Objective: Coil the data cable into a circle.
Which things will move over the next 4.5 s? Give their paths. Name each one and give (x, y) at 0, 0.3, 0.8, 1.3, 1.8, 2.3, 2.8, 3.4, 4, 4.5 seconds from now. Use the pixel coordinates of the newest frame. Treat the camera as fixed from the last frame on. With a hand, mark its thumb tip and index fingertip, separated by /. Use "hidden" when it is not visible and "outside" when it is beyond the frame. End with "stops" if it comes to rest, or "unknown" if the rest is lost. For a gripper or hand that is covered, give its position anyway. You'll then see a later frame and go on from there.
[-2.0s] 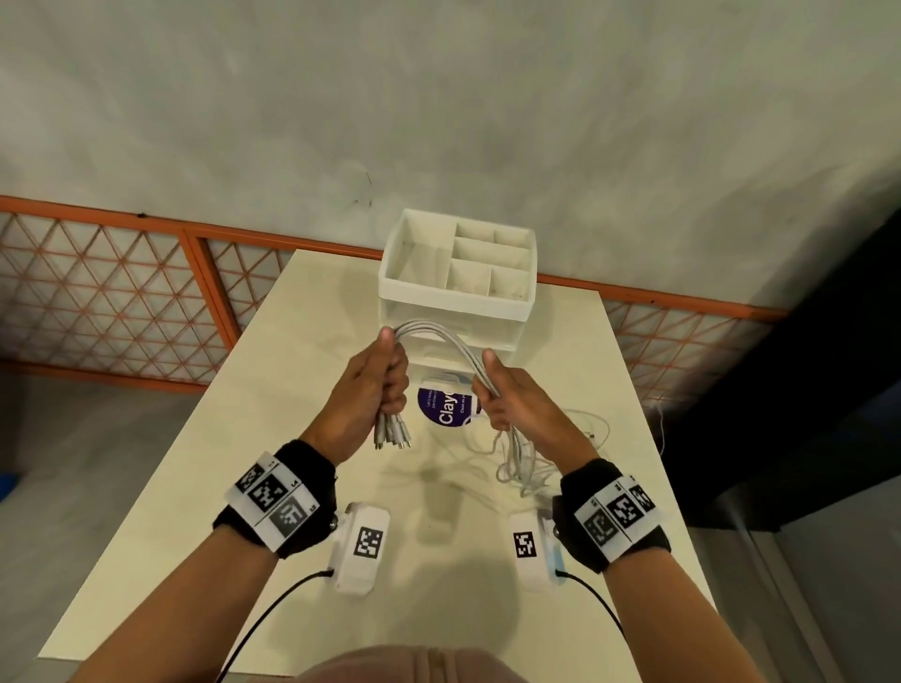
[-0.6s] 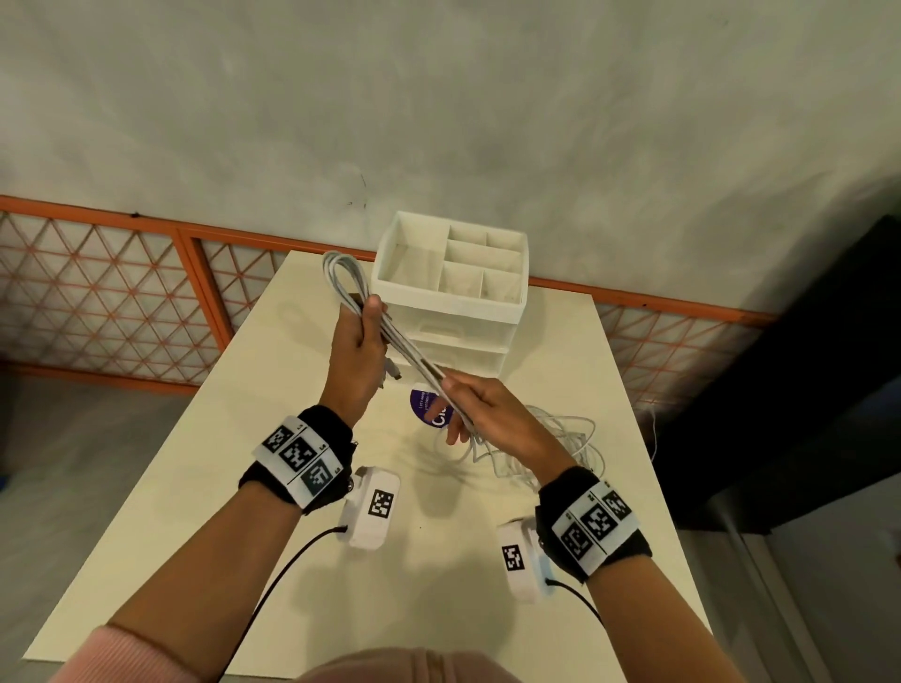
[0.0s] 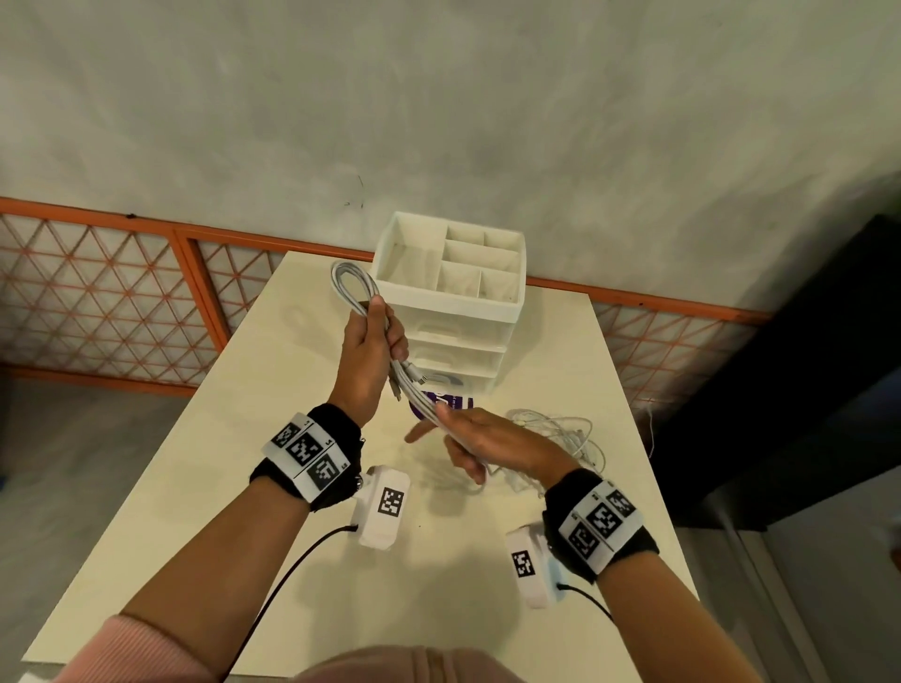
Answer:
white data cable bundle: (398, 366) (394, 367) (433, 358) (435, 371) (439, 377) (454, 369) (447, 347) (434, 350) (410, 341) (400, 317)
left hand: (377, 296)/(389, 327) (394, 301)/(393, 334) (446, 323)/(440, 357) (453, 346)/(454, 390) (444, 343)/(439, 395) (465, 365)/(443, 404) (461, 336)/(445, 373) (458, 330)/(466, 366) (439, 317)/(451, 338) (399, 288)/(414, 314)
right hand: (434, 401)/(409, 441) (466, 400)/(492, 443) (448, 373)/(472, 387) (433, 384)/(451, 344) (468, 328)/(491, 367) (455, 309)/(480, 310) (480, 312)/(461, 343) (481, 310)/(430, 314) (446, 355)/(452, 394) (439, 341)/(436, 375)

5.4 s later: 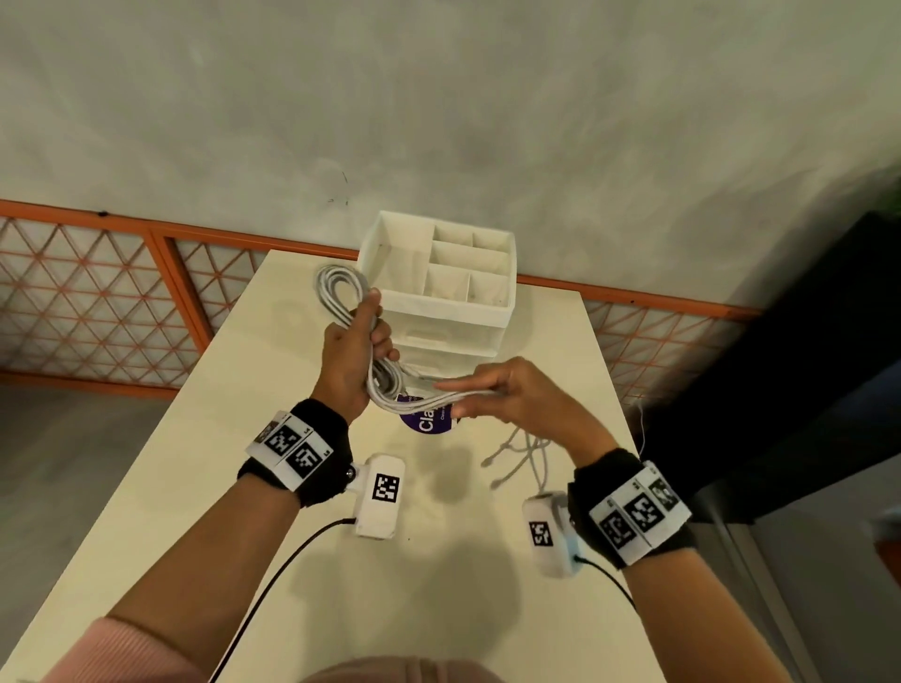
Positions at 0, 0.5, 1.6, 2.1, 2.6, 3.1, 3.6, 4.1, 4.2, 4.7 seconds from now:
white data cable bundle: (372, 345) (422, 356) (455, 400) (446, 420) (425, 388) (431, 384) (429, 380) (438, 365) (439, 371) (434, 384)
left hand: (380, 292)/(379, 318) (458, 324)/(473, 349) (436, 336)/(471, 422) (465, 389)/(462, 430) (442, 358)/(443, 396) (453, 354)/(454, 386) (439, 347)/(464, 351) (444, 335)/(468, 344) (449, 342)/(469, 353) (451, 368)/(467, 360)
right hand: (454, 408)/(438, 377) (436, 378)/(451, 329) (435, 327)/(455, 317) (415, 328)/(456, 334) (486, 319)/(477, 328) (455, 367)/(444, 359) (452, 353)/(431, 347) (412, 397)/(411, 362) (408, 410)/(406, 373) (411, 432)/(406, 409)

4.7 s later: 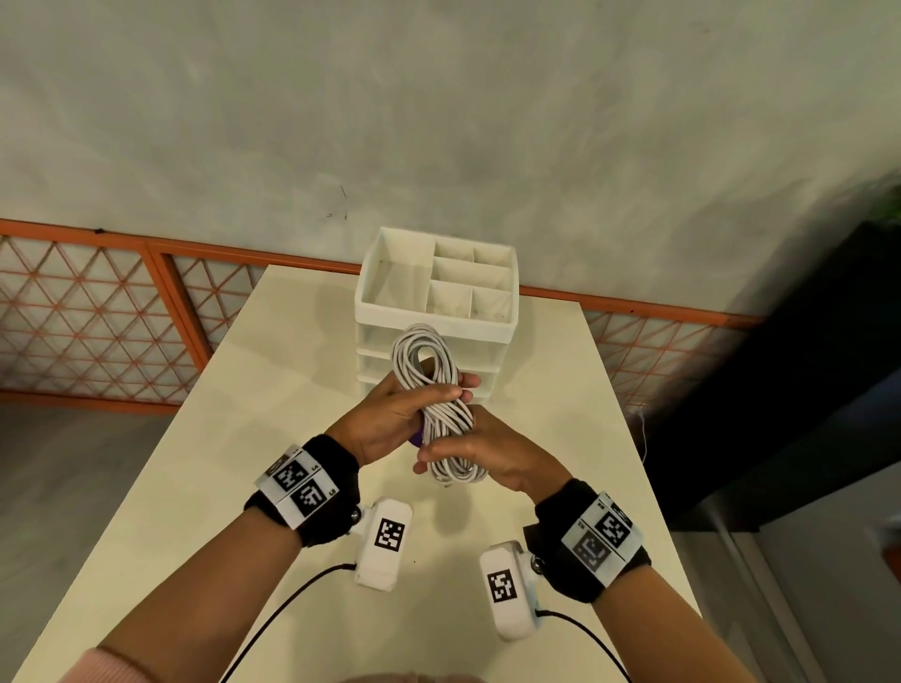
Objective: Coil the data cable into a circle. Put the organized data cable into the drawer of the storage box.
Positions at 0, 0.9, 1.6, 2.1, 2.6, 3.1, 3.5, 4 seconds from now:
white data cable bundle: (441, 406) (426, 436) (438, 453) (436, 467) (476, 444) (502, 441) (424, 374) (431, 393)
left hand: (458, 390)/(474, 381) (426, 353)/(416, 378) (422, 349)/(418, 395) (433, 375)/(411, 412) (417, 362)/(442, 385) (412, 385)/(430, 401) (406, 410)/(431, 422) (403, 413)/(428, 426)
right hand: (418, 456)/(412, 431) (431, 477)/(438, 467) (416, 496)/(439, 495) (411, 497)/(438, 495) (458, 462)/(479, 478) (483, 456)/(489, 450) (419, 392)/(412, 374) (419, 404)/(428, 405)

